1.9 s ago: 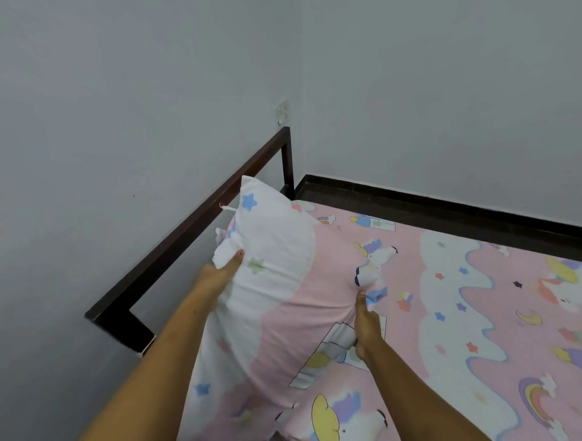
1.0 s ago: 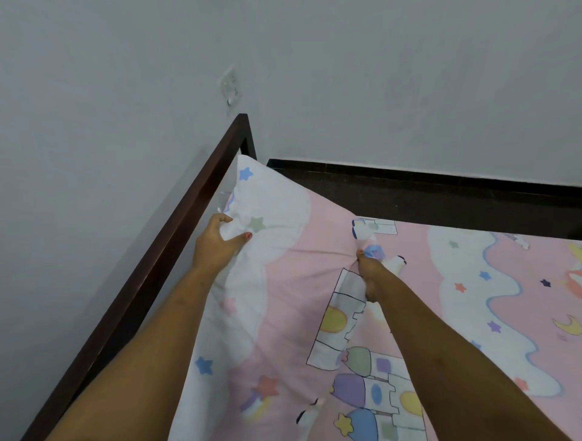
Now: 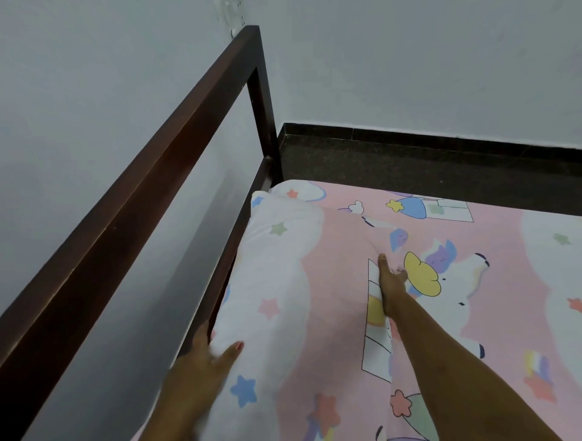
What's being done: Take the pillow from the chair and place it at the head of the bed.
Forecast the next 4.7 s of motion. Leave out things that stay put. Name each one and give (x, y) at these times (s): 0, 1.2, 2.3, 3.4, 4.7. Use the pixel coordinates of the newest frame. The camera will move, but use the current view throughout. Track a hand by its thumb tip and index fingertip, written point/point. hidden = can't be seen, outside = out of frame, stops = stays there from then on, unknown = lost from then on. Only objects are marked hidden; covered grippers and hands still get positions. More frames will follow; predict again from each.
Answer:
pink and white patterned pillow: (305, 336) (282, 332) (278, 360) (296, 375) (296, 375)
left hand: (239, 337)/(208, 315) (218, 369)/(190, 344) (298, 435)/(281, 385) unknown
right hand: (381, 256)/(396, 268) (363, 280)/(374, 274) (328, 390)/(345, 354) outside unknown

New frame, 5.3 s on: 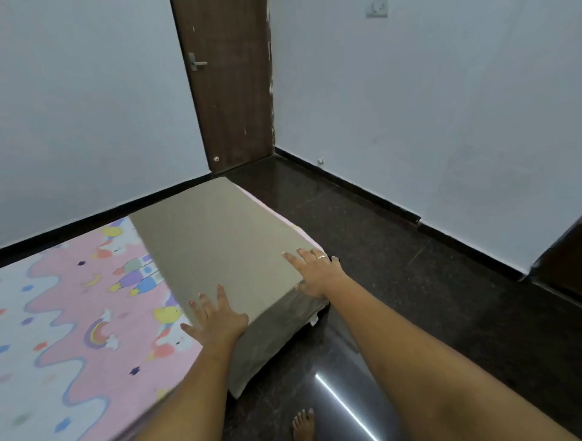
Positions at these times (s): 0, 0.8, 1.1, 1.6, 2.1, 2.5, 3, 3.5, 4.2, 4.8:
left hand: (241, 314)/(216, 284) (294, 195)/(276, 182) (306, 175)/(286, 168) (278, 167)/(261, 168) (281, 140)/(272, 137) (320, 141)/(319, 140) (328, 154)/(328, 155) (290, 206)/(283, 207) (265, 265)/(261, 277) (259, 278)/(256, 292)
right hand: (298, 283)/(284, 248) (329, 175)/(318, 158) (329, 154)/(317, 139) (298, 142)/(282, 134) (280, 127)/(267, 115) (301, 126)/(289, 116) (305, 140)/(293, 135) (274, 198)/(258, 200) (273, 263)/(261, 271) (217, 267)/(204, 268)

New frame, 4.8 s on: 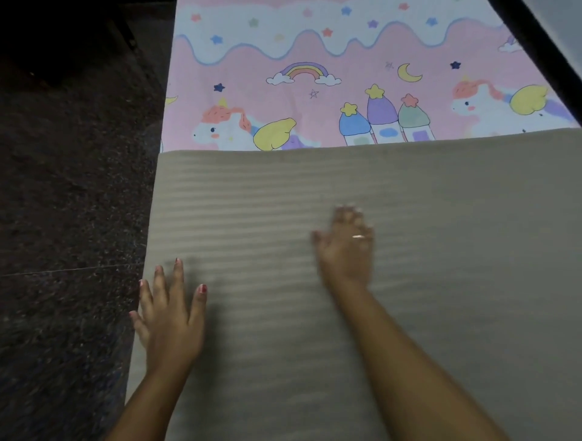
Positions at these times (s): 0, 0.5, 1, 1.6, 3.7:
left hand: (201, 286)/(176, 260) (161, 279)/(137, 259) (113, 330)/(98, 311) (103, 382)/(100, 354) outside/(93, 430)
right hand: (317, 232)/(340, 215) (308, 187)/(328, 169) (142, 238)/(164, 208) (139, 316)/(169, 281) outside

